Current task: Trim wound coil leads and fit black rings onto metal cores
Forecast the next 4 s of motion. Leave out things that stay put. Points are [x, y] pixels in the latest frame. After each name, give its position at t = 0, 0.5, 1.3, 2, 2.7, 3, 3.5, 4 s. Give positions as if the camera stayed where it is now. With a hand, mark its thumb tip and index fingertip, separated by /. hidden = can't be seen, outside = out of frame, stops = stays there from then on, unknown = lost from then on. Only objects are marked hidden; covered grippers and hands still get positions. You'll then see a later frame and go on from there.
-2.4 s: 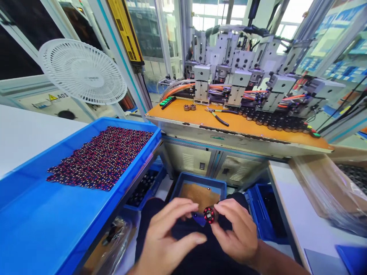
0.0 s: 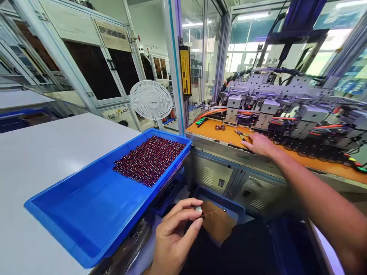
red-wire wound stator coil: [200, 212] [210, 209] [213, 215] [215, 216] [215, 217] [217, 220] stops
green and black cutting pliers: [243, 137] [246, 235] [234, 241] [235, 242] [236, 243] [236, 244] [235, 246] [237, 240]
left hand: [200, 220]/[204, 217] [209, 217]/[214, 213] [212, 223]/[218, 218] [214, 224]/[220, 221] [211, 230]/[208, 208] [211, 232]/[210, 210] [211, 235]/[208, 210] [211, 233]/[208, 208]
right hand: [242, 143]/[247, 141] [251, 254]/[242, 227] outside/[234, 236] outside/[233, 235] unknown

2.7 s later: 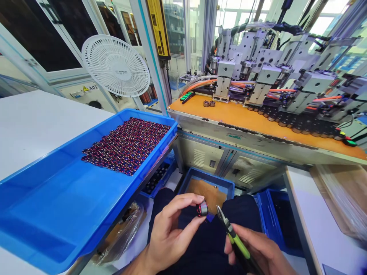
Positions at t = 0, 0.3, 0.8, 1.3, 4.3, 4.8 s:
green and black cutting pliers: [226, 231] [227, 233] [225, 232] [227, 224] [233, 109] [234, 109]

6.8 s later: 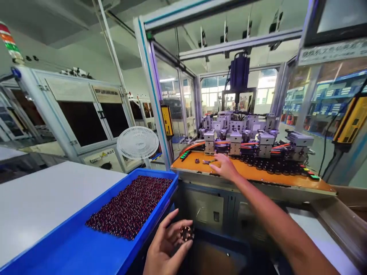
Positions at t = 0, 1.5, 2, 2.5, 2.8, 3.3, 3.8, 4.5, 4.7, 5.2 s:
copper-wire wound stator coil: [186, 233] [208, 268] [211, 273] [212, 272] outside outside outside outside outside outside
left hand: [189, 237]/[178, 213] outside/[193, 238] outside/[196, 241] outside/[212, 260] outside/[219, 269] outside/[220, 270] outside outside/[218, 271] outside/[217, 274] outside/[214, 273]
right hand: [211, 166]/[212, 161] outside [219, 273]/outside [223, 269]/outside [218, 266]/outside [223, 271]/outside outside outside outside outside

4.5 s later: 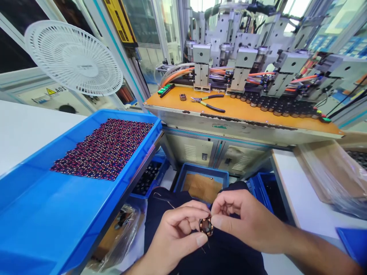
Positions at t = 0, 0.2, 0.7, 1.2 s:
copper-wire wound stator coil: [206, 226] [205, 230] [202, 232] [196, 234]
left hand: [207, 239]/[208, 218] [206, 245]/[207, 221] [202, 251]/[204, 221] [198, 260]/[200, 223]
right hand: [211, 221]/[213, 225] [210, 220]/[214, 232] [210, 225]/[213, 238] [210, 231]/[213, 241]

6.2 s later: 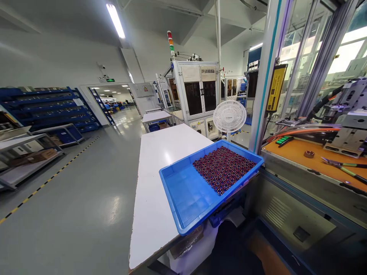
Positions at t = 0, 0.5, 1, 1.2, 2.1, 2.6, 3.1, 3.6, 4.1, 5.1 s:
green and black cutting pliers: [342, 166] [342, 166] [342, 166] [342, 166] [342, 166] [342, 166] [342, 166] [342, 166] [342, 166] outside
copper-wire wound stator coil: hidden hidden outside outside outside outside outside outside outside [295, 252]

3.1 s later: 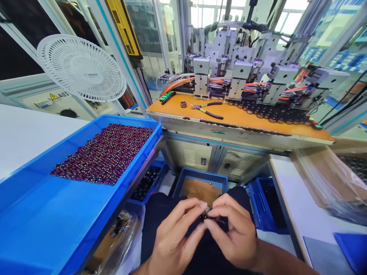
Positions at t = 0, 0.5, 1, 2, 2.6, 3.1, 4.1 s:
green and black cutting pliers: [204, 108] [204, 108] [204, 108] [220, 128] [212, 226] [209, 227] [214, 226]
copper-wire wound stator coil: [206, 215] [203, 214] [196, 207] [158, 205] [178, 207] [180, 210] [182, 212]
left hand: [201, 222]/[210, 208] [202, 221]/[205, 212] [193, 218]/[201, 213] [155, 216]/[159, 212] [175, 216]/[180, 212] [177, 221]/[183, 217] [180, 223]/[164, 217]
right hand: [211, 221]/[209, 219] [208, 207]/[212, 221] [207, 199]/[210, 213] [225, 141]/[223, 127] [225, 265]/[204, 221] [218, 262]/[201, 223] [229, 264]/[208, 221]

